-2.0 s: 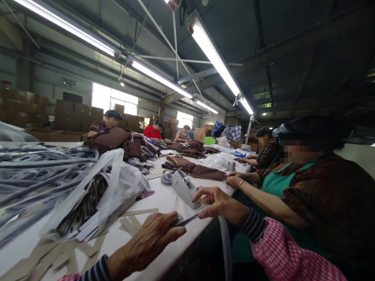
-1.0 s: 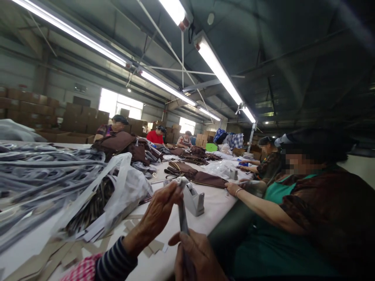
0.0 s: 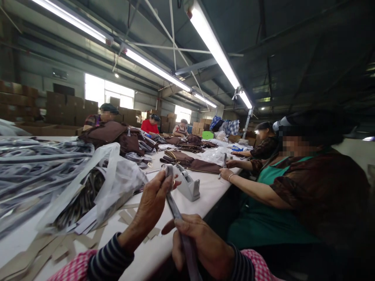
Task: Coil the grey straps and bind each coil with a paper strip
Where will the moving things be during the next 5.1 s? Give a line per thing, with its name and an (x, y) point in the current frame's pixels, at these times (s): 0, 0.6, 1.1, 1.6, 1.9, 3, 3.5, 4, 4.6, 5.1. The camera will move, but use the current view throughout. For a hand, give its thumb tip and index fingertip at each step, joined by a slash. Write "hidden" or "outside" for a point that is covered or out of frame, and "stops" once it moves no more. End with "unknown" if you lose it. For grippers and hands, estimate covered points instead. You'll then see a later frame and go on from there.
grey strap: (170, 181) (190, 199) (173, 191) (169, 169) (181, 189) (163, 169) (170, 198) (170, 208) (173, 212) (168, 205)
left hand: (177, 174)/(177, 175) (191, 206)/(185, 213) (175, 176)/(179, 183) (172, 177)/(173, 179) (180, 193)/(174, 197) (169, 177)/(168, 178) (177, 211)/(169, 210) unknown
right hand: (176, 218)/(164, 236) (195, 202)/(199, 201) (183, 188)/(179, 200) (171, 219)/(156, 243) (195, 186)/(193, 196) (158, 213)/(147, 228) (187, 208)/(184, 202) (183, 213)/(177, 206) (177, 220)/(173, 212) (170, 218)/(171, 212)

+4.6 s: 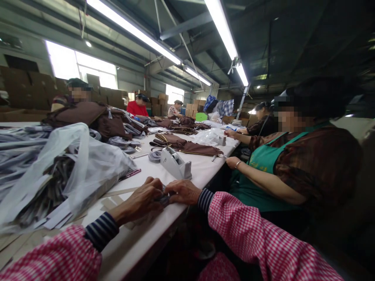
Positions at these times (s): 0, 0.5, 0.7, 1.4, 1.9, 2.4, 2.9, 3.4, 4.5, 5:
grey strap: (162, 195) (157, 189) (160, 190) (161, 188) (162, 191) (161, 188) (160, 190) (160, 188) (110, 160) (113, 162)
left hand: (160, 205)/(162, 202) (152, 201)/(159, 196) (157, 198)/(159, 200) (163, 197)/(160, 201) (163, 198)/(161, 201) (164, 198)/(160, 200) (163, 199)/(161, 200) (165, 200)/(165, 197) (105, 153)/(109, 151) (102, 154)/(112, 151)
right hand: (167, 203)/(163, 196) (160, 202)/(161, 195) (164, 202)/(159, 193) (173, 197)/(168, 187) (167, 200)/(169, 197) (166, 199)/(167, 197) (164, 198)/(162, 196) (165, 200)/(164, 195) (125, 198)/(124, 193) (125, 194)/(126, 188)

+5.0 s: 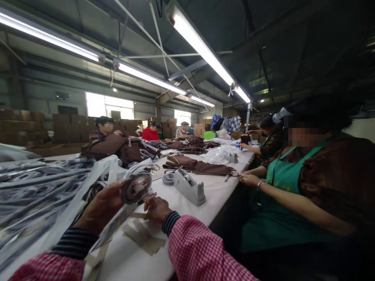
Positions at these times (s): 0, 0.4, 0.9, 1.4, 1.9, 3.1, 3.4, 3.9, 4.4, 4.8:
grey strap: (136, 187) (136, 186) (154, 195) (156, 201) (173, 209) (171, 218) (170, 218) (172, 218) (172, 221) (167, 217)
brown paper strip: (138, 215) (168, 203) (173, 208) (173, 209) (173, 210) (175, 219) (175, 218) hidden hidden hidden
left hand: (129, 180)/(135, 177) (136, 180)/(138, 181) (153, 189)/(156, 194) (161, 193)/(161, 200) (173, 215)/(169, 221) (166, 232)/(167, 220) (174, 229)/(173, 222) (172, 229)/(177, 226) unknown
right hand: (144, 219)/(144, 212) (163, 202)/(168, 206) (161, 198)/(164, 201) (175, 202)/(174, 194) (180, 220)/(176, 222) (176, 223)/(171, 219) (176, 223)/(175, 222) (171, 222)/(170, 223) (174, 219)/(174, 224) (173, 224)/(169, 225)

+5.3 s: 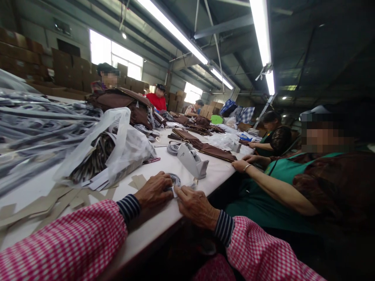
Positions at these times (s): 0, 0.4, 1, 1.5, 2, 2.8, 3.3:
grey strap: (172, 183) (173, 183) (176, 170) (166, 167) (167, 166) (174, 166) (178, 174)
brown paper strip: (175, 191) (174, 188) (173, 173) hidden hidden (178, 165) (182, 167)
left hand: (174, 192)/(171, 192) (176, 192)/(170, 193) (174, 175)/(167, 181) (174, 160)/(169, 170) (171, 157)/(168, 166) (179, 166)/(174, 172) (184, 165)/(177, 177)
right hand: (180, 202)/(174, 189) (180, 203)/(173, 188) (209, 156)/(208, 159) (205, 158)/(206, 159) (207, 166)/(211, 170) (181, 165)/(186, 173) (185, 166)/(184, 177)

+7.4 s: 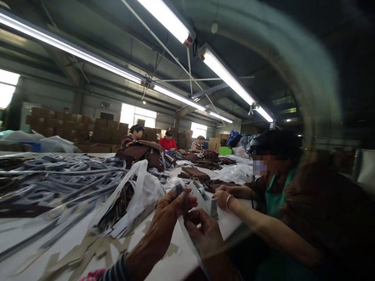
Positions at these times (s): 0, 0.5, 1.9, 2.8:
grey strap: (182, 200) (183, 203) (191, 202) (210, 212)
left hand: (187, 193)/(189, 193) (184, 181)/(186, 188) (170, 169)/(181, 182) (198, 222)/(191, 229)
right hand: (185, 219)/(185, 221) (195, 229)/(186, 245) (220, 206)/(218, 208) (218, 218)/(217, 204)

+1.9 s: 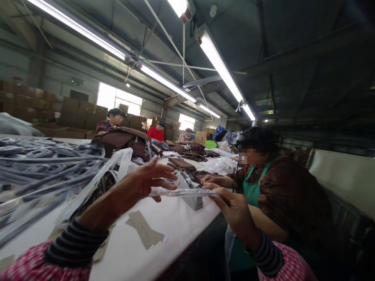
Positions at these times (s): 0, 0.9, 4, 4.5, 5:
grey strap: (182, 192) (199, 201) (190, 190) (156, 169) (181, 185)
left hand: (161, 158)/(172, 172) (187, 211)/(179, 218) (191, 196)/(183, 204) unknown
right hand: (210, 196)/(207, 197) (207, 206)/(206, 194) (194, 188)/(196, 186) (155, 218)/(151, 224) (186, 177)/(189, 183)

